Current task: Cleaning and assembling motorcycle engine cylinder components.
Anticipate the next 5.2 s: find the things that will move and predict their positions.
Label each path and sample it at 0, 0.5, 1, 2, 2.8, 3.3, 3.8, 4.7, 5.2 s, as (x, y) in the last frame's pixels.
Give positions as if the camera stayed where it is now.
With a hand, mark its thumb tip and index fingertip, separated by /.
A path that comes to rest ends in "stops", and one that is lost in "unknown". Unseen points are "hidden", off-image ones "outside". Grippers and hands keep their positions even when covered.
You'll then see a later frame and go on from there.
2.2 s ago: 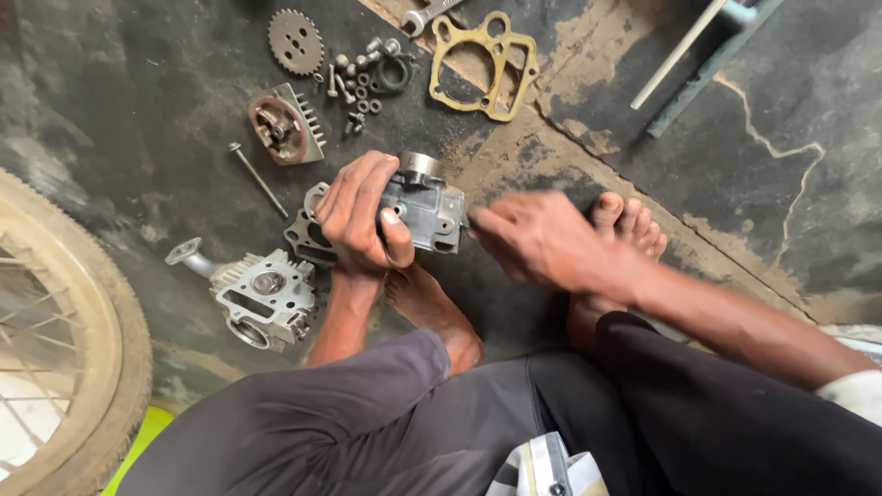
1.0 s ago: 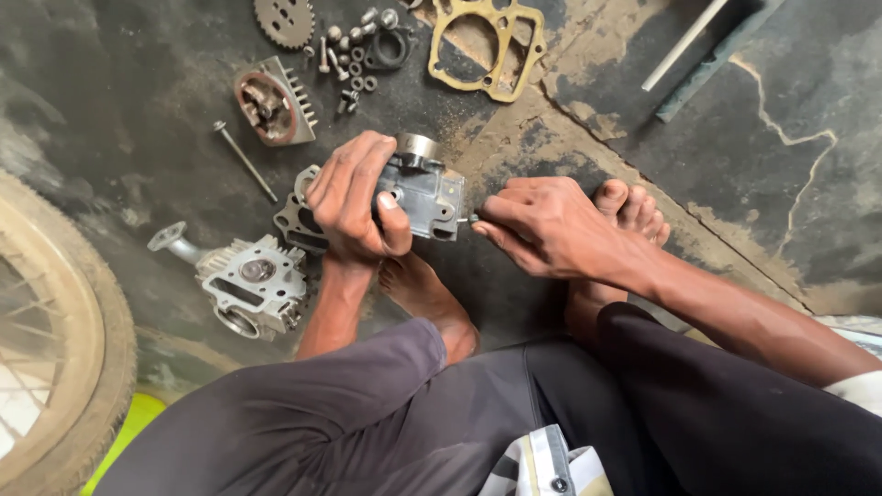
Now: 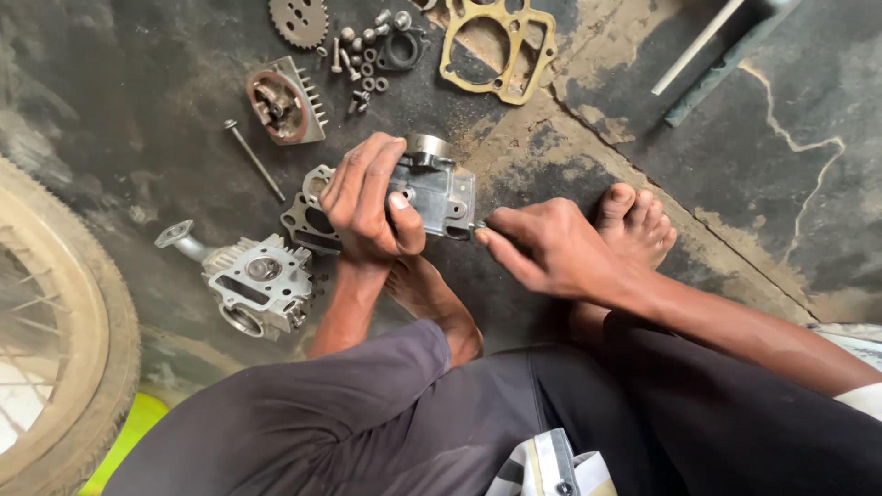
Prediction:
small green-handled scraper blade: (481, 226) (483, 224) (501, 225) (531, 212) (494, 203) (488, 173) (491, 202) (476, 206) (480, 184)
right hand: (484, 240)/(505, 241) (488, 240)/(518, 240) (517, 234)/(523, 218) (542, 227)/(552, 203) (499, 225)/(533, 212) (505, 188)/(509, 172) (496, 220)/(502, 200) (476, 227)/(506, 218) (485, 203)/(505, 191)

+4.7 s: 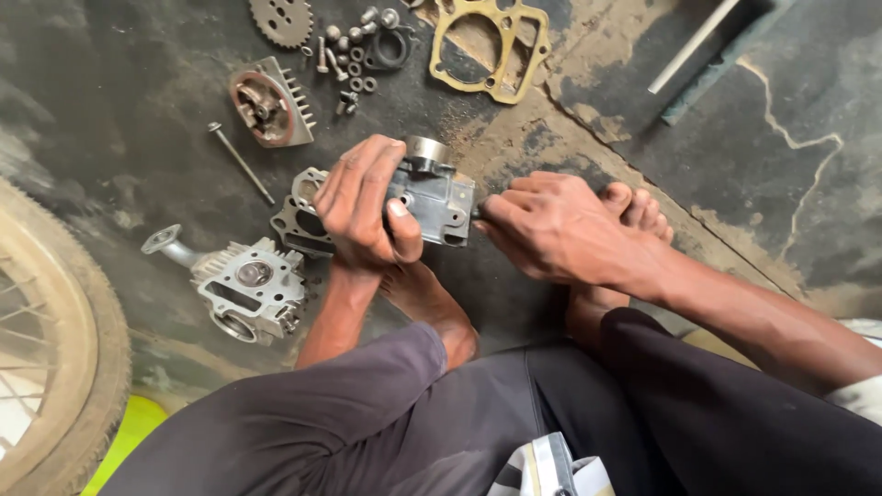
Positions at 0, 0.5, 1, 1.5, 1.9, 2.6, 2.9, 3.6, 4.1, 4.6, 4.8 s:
small green-handled scraper blade: (478, 212) (482, 190) (481, 211) (486, 204) (479, 205) (478, 177) (506, 172) (468, 147) (473, 167) (490, 162) (480, 165)
right hand: (479, 234)/(509, 224) (487, 208)/(508, 197) (491, 230)/(508, 215) (490, 220)/(506, 207) (484, 220)/(509, 212) (483, 192)/(508, 191) (506, 191)/(543, 194) (496, 159)/(481, 134) (501, 168)/(473, 146) (515, 171)/(498, 143) (512, 173)/(483, 146)

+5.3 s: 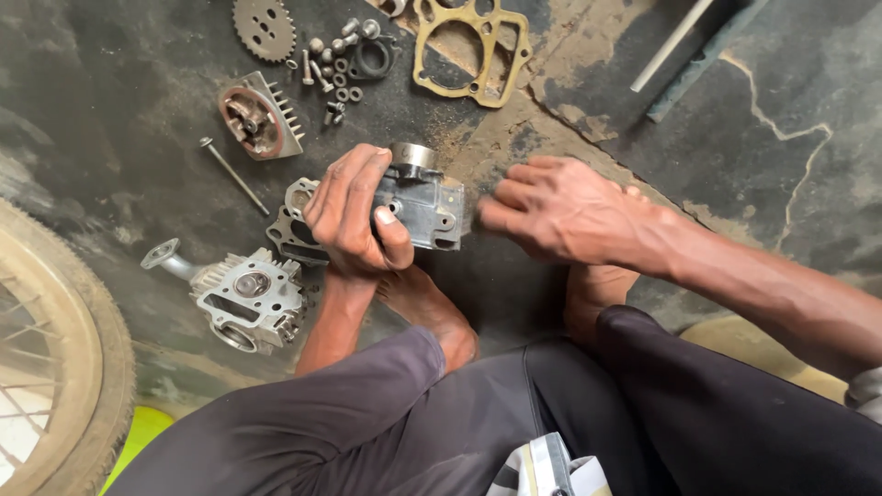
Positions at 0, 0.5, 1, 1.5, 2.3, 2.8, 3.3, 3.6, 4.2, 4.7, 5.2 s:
small green-handled scraper blade: (478, 220) (490, 205) (482, 217) (491, 243) (484, 208) (490, 223) (487, 239) (483, 227) (484, 250) (486, 226) (480, 193)
right hand: (513, 229)/(494, 208) (491, 219)/(509, 207) (487, 237)/(510, 222) (498, 258)/(525, 250) (485, 220)/(505, 218) (498, 241)/(494, 218) (495, 254)/(491, 234) (489, 241)/(517, 236) (489, 265)/(510, 256) (491, 241)/(521, 237) (482, 201)/(507, 215)

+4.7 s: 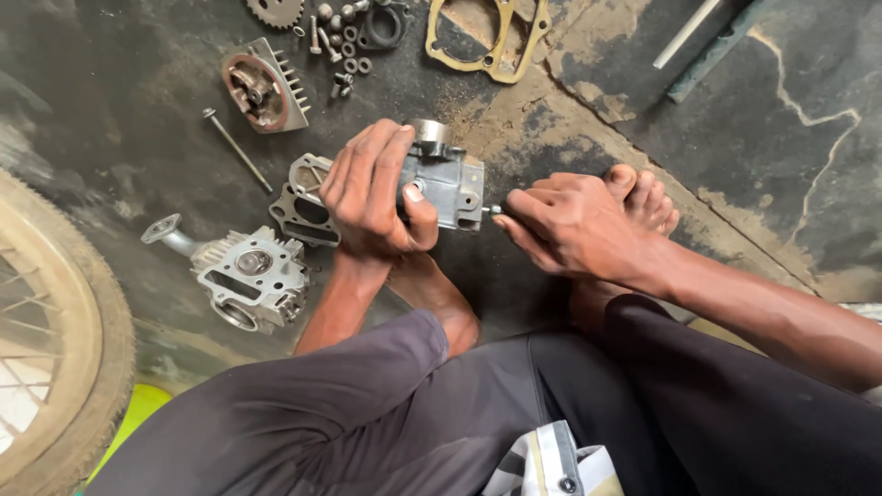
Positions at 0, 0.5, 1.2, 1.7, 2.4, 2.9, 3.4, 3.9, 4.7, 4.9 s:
finned metal engine cylinder block: (427, 183) (428, 182) (423, 179) (426, 183) (419, 179) (415, 178) (415, 179) (413, 182) (414, 179) (410, 173)
small green-handled scraper blade: (498, 209) (492, 175) (487, 193) (489, 160) (496, 168) (490, 179) (484, 219) (501, 186) (488, 227) (501, 202)
left hand: (414, 181)/(403, 127) (415, 178)/(403, 126) (409, 175)/(401, 123) (411, 176)/(400, 127) (395, 176)/(386, 125) (389, 175)/(381, 124) (391, 176)/(384, 123) (390, 177)/(380, 128) (380, 171)/(378, 122) (343, 161)/(352, 115)
right hand: (502, 224)/(533, 221) (494, 183)/(519, 200) (490, 206)/(522, 202) (493, 174)/(505, 169) (495, 177)/(494, 158) (498, 192)/(504, 188) (490, 233)/(489, 215) (499, 198)/(498, 173) (499, 243)/(490, 220) (503, 214)/(500, 192)

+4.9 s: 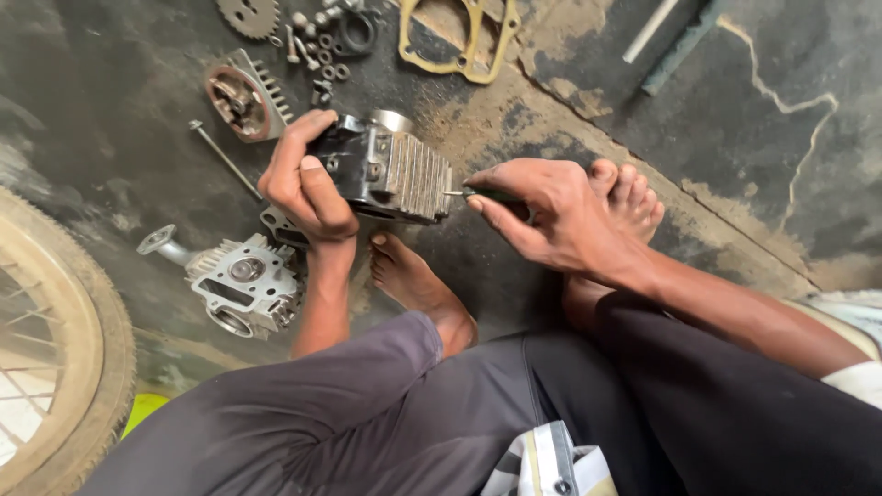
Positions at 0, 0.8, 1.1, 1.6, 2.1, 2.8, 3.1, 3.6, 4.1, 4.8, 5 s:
small green-handled scraper blade: (474, 193) (450, 201) (454, 182) (447, 213) (460, 166) (453, 210) (470, 216) (470, 227) (464, 220) (463, 190) (460, 220)
left hand: (317, 158)/(325, 114) (324, 155)/(330, 114) (328, 152)/(333, 113) (332, 154)/(338, 112) (334, 153)/(341, 111) (348, 161)/(350, 119) stops
right hand: (476, 204)/(473, 183) (452, 216)/(459, 204) (455, 193)/(470, 190) (462, 225)/(453, 206) (469, 186)/(469, 168) (460, 224)/(477, 210) (481, 230)/(478, 208) (501, 235)/(482, 217) (473, 233)/(473, 213) (471, 205)/(471, 186) (465, 235)/(463, 211)

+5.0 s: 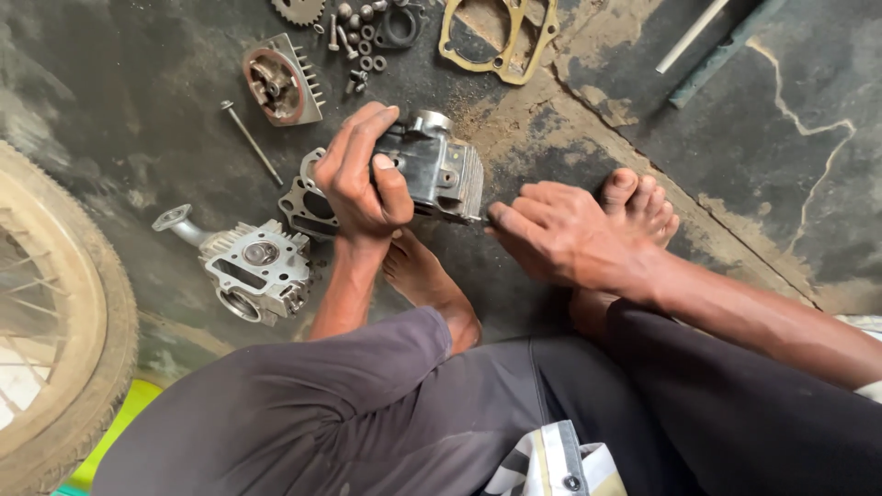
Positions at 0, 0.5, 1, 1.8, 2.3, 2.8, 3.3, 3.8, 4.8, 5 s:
finned metal engine cylinder block: (418, 168) (426, 169) (429, 170) (431, 170) (424, 172) (413, 171) (399, 166) (393, 168) (414, 158) (415, 158)
small green-handled scraper blade: (489, 220) (502, 223) (491, 185) (476, 220) (538, 150) (472, 150) (516, 154) (506, 232) (472, 140) (534, 124)
left hand: (385, 153)/(388, 111) (381, 152)/(389, 111) (386, 154)/(394, 112) (381, 144)/(392, 103) (357, 146)/(373, 103) (347, 140)/(367, 98) (317, 117)/(340, 87) (340, 113)/(346, 82) (360, 124)/(364, 81) (358, 127)/(364, 81)
right hand: (493, 236)/(494, 212) (508, 237)/(509, 216) (500, 194)/(508, 184) (480, 231)/(507, 223) (532, 168)/(549, 155) (475, 160)/(496, 157) (504, 169)/(532, 176) (498, 252)/(526, 228) (484, 154)/(487, 131) (527, 141)/(539, 113)

